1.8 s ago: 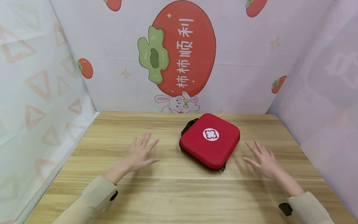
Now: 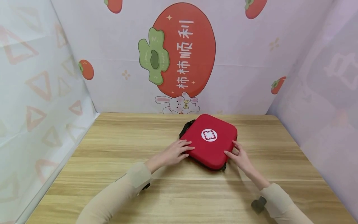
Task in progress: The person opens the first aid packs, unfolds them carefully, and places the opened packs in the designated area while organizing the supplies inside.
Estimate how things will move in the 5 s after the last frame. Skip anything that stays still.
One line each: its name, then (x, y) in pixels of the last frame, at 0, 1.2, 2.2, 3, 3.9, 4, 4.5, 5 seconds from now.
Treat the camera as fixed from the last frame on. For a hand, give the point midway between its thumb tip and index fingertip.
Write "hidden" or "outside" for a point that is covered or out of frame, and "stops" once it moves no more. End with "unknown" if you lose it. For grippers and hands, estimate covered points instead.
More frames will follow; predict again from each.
red first aid kit case: (209, 141) (192, 149) (190, 150) (190, 150) (193, 148) (194, 148) stops
left hand: (191, 153) (187, 174) (178, 171) (179, 167) (187, 166) (189, 166) (196, 164) (189, 157)
right hand: (230, 146) (214, 145) (224, 162) (222, 165) (216, 178) (213, 180) (208, 183) (208, 183)

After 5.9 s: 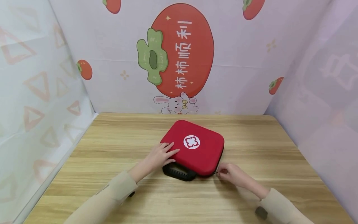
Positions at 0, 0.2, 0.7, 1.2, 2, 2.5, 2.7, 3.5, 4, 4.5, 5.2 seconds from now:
red first aid kit case: (192, 148) (190, 148) (187, 150) (183, 154) (182, 156) (182, 155) (182, 155) (183, 150) (183, 147) (183, 146) (188, 147)
left hand: (177, 157) (176, 161) (177, 173) (182, 183) unknown
right hand: (219, 176) (223, 171) (223, 155) (216, 145) (214, 145) (218, 151) (217, 156) (205, 179) (200, 182) (198, 182) (212, 177)

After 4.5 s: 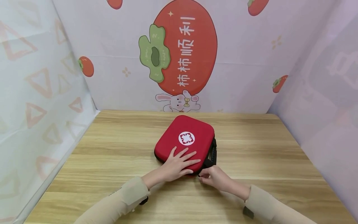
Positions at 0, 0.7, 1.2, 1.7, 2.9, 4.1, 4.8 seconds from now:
red first aid kit case: (185, 145) (190, 145) (188, 146) (179, 149) (175, 147) stops
left hand: (196, 168) (183, 161) (184, 169) unknown
right hand: (200, 180) (214, 176) (223, 165) (215, 149) (205, 171) (185, 184) (202, 150)

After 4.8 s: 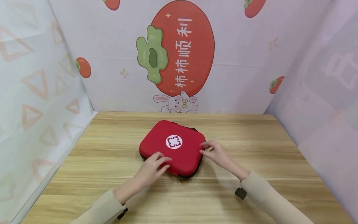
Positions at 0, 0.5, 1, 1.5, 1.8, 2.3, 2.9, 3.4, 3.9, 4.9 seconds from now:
red first aid kit case: (173, 149) (173, 148) (177, 147) (183, 146) (185, 147) (188, 148) (188, 148) (187, 147) (187, 145) (184, 143)
left hand: (170, 166) (166, 166) (166, 160) (168, 152) (169, 151) (173, 154) (184, 169) (184, 170) (184, 166) (177, 158)
right hand: (200, 151) (198, 137) (201, 141) (206, 153) (209, 158) (213, 156) (212, 146) (211, 146) (210, 140) (203, 130)

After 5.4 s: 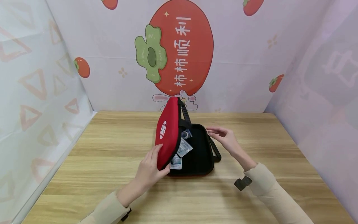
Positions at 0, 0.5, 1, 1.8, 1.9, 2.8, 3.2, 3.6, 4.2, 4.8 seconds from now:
red first aid kit case: (182, 143) (175, 145) (165, 145) (161, 148) (161, 148) (174, 153) (181, 156) (186, 158) stops
wrapped white bandage roll: (175, 159) (175, 159) (175, 159) (175, 159) (175, 159) (187, 160) (194, 161) (199, 164) stops
left hand: (165, 156) (149, 150) (123, 141) (104, 140) (104, 142) (118, 156) (125, 161) (130, 165) (129, 162) (150, 151)
right hand: (209, 131) (210, 137) (210, 143) (210, 149) (210, 149) (224, 154) (231, 155) (237, 157) stops

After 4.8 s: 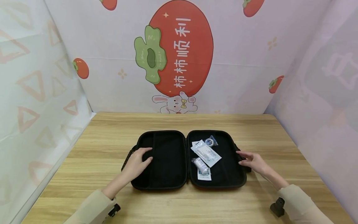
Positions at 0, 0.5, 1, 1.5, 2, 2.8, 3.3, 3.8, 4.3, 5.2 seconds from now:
wrapped white bandage roll: (201, 166) (201, 166) (201, 166) (201, 166) (202, 166) (199, 169) (197, 167) (190, 159) (177, 152) (151, 144)
left hand: (151, 154) (179, 157) (196, 160) (203, 164) (204, 167) (202, 171) (200, 168) (193, 160) (178, 152) (152, 143)

